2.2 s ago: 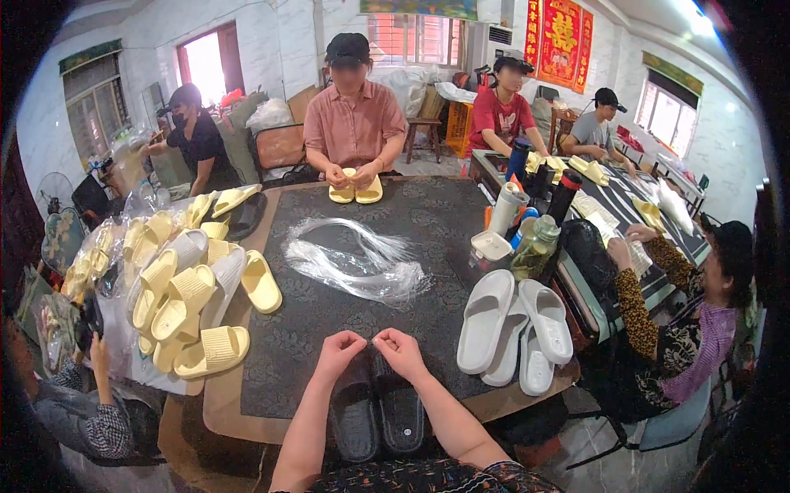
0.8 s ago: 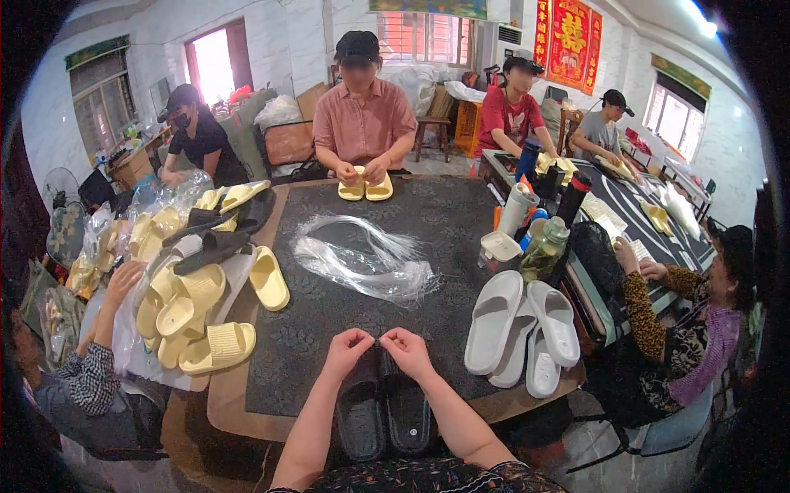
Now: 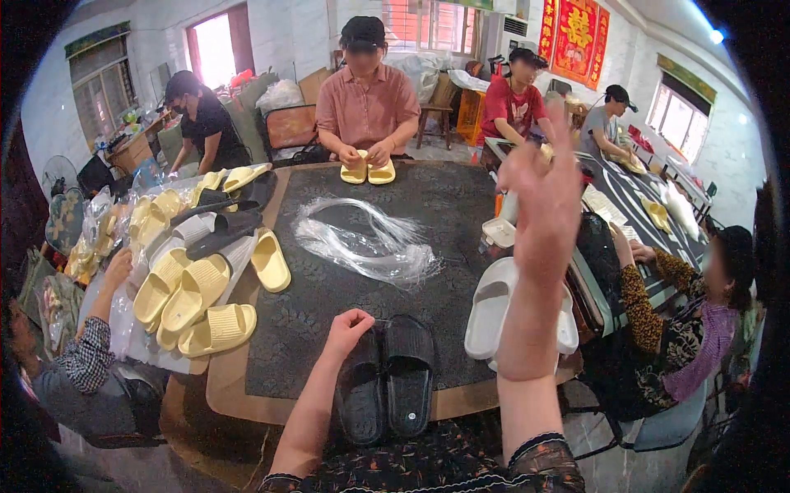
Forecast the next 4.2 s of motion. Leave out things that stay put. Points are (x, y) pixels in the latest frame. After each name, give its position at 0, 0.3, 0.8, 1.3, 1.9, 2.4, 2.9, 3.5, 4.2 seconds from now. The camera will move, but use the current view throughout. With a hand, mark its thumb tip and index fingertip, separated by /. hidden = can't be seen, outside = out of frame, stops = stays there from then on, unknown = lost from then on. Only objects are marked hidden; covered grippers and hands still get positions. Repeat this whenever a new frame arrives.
black slipper: (362, 386) (362, 386) (369, 402) (365, 381) (365, 383) (453, 334) (531, 294) (631, 264) (631, 264)
black slipper: (409, 373) (410, 371) (412, 370) (411, 364) (407, 367) (491, 317) (567, 288) stops
yellow slipper: (195, 291) (195, 291) (195, 291) (195, 291) (194, 289) (264, 326) (382, 360) (390, 355) (400, 364)
yellow slipper: hidden hidden hidden hidden hidden (272, 277) (331, 357) (342, 358) (352, 377)
left hand: (371, 319)/(370, 322) (374, 322)/(372, 325) (365, 328)/(360, 321) (196, 296)/(174, 278) (173, 288)/(167, 286) (228, 326)/(226, 317) (363, 369)/(350, 348) (337, 348)/(326, 324) (366, 331)/(350, 321)
right hand: (519, 157)/(515, 120) (388, 387)/(408, 374) (383, 385)/(405, 379) (381, 379)/(402, 377) (375, 380)/(395, 376) (458, 363)/(478, 360) (543, 290)/(563, 277) (468, 327)/(476, 311) (410, 353)/(406, 336)

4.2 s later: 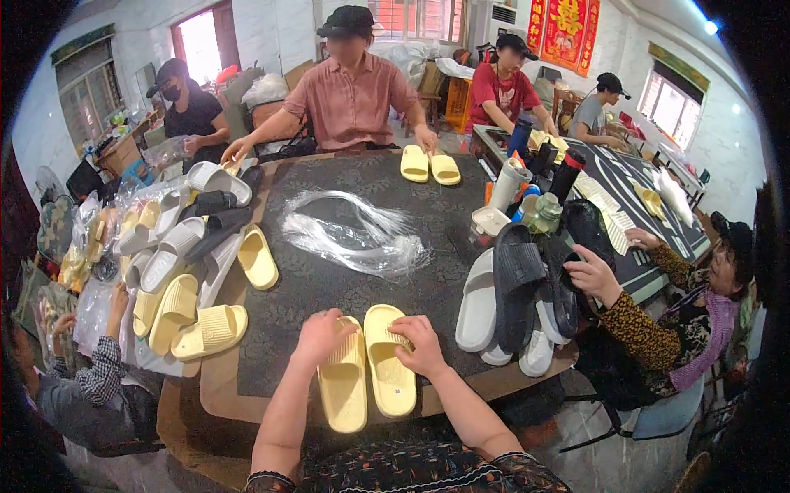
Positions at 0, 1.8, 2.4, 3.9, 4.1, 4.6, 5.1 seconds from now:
left hand: (354, 326)/(338, 316) (350, 307)/(353, 308) (360, 317)/(359, 317) stops
right hand: (399, 347)/(395, 329) (366, 320)/(369, 313) (368, 321)/(370, 317) (373, 314)/(375, 311) (374, 313)/(376, 309) (372, 316)/(373, 312) (378, 310)/(380, 308)

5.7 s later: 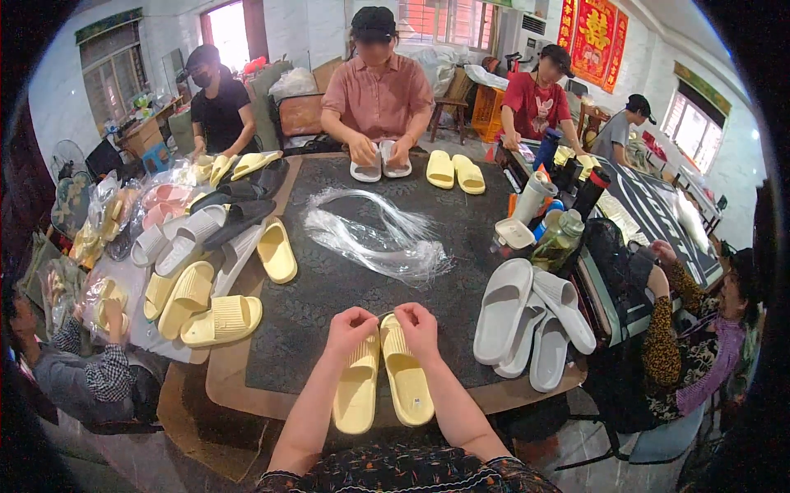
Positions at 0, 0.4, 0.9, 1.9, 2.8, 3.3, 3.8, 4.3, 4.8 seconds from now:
left hand: (376, 322)/(374, 322) (376, 321)/(374, 322) (340, 326)/(330, 265) unknown

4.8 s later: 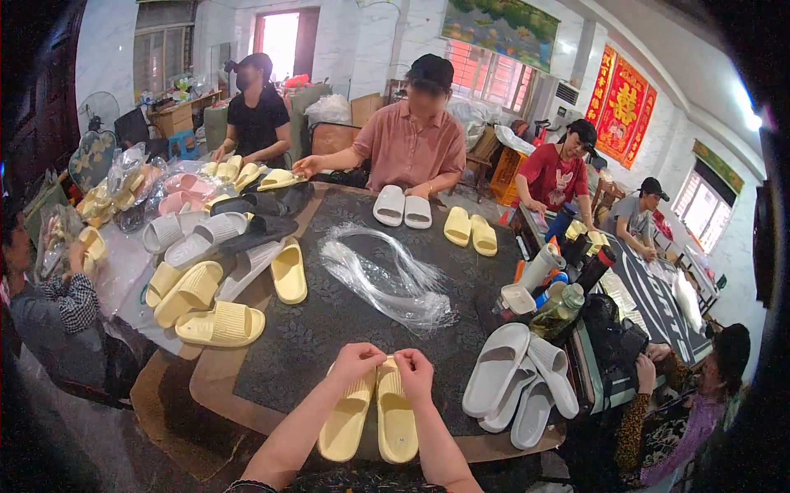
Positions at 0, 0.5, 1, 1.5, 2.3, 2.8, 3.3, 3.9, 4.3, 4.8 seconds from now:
yellow slipper: (189, 292) (189, 292) (189, 292) (189, 292) (189, 292) (189, 292) (189, 292) (189, 292) (189, 292) (195, 313)
left hand: (383, 359)/(381, 359) (383, 358)/(382, 358) (381, 356)/(380, 356) (385, 358)/(383, 359) (386, 358)/(384, 357) (381, 356)/(379, 357) (374, 348)/(373, 351) (356, 360)/(353, 346) (207, 308)/(181, 303) (229, 309)/(228, 307)
right hand: (397, 355)/(397, 356) (394, 359)/(394, 359) (399, 356)/(398, 356) (403, 355)/(403, 354) (403, 354)/(404, 354) (401, 354)/(401, 354) (395, 383)/(400, 382) (372, 405)/(386, 402) stops

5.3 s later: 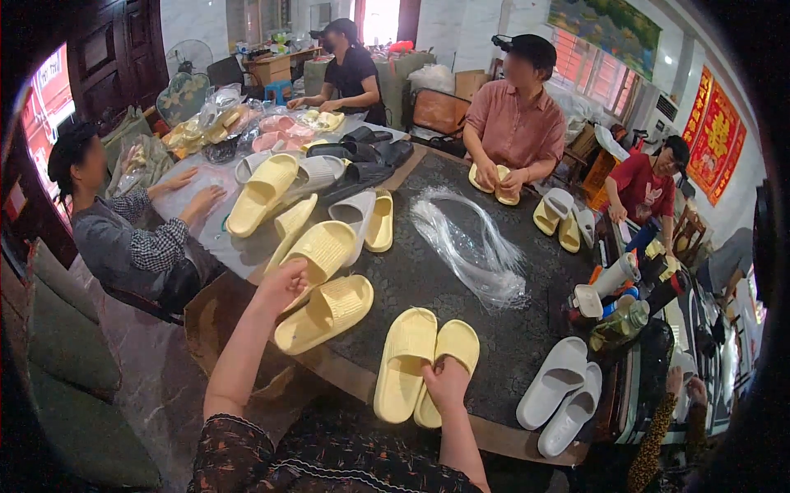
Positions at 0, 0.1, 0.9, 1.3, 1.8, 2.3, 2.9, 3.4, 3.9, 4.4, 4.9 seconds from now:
yellow slipper: (448, 370) (448, 371) (604, 394) (604, 385) (605, 391) stops
yellow slipper: (405, 364) (405, 364) (570, 379) (576, 367) stops
yellow slipper: (325, 313) (325, 313) (350, 333) (346, 329) (415, 393) (433, 394) (446, 383) (443, 391) (437, 393) stops
yellow slipper: (310, 261) (327, 262) (406, 308) (406, 308) (406, 308) (413, 330) (403, 368) (398, 377) stops
left hand: (301, 262)/(305, 261) (313, 271)/(321, 265) (349, 312)/(351, 289) (337, 311)/(349, 295) (411, 379)/(407, 333) (419, 335)/(426, 310) (395, 359)/(391, 341) (439, 342)/(436, 334) (452, 318)/(451, 318) (449, 312)/(448, 311) (453, 321)/(452, 318)
right hand: (424, 366)/(438, 370) (425, 367)/(438, 370) (588, 390)/(593, 395) (573, 380)/(595, 372) (426, 395)/(446, 365) (450, 390)/(460, 361) (465, 376)/(462, 351) (461, 383)/(460, 361) (447, 377)/(462, 355) (456, 333)/(458, 332) (455, 335)/(461, 334)

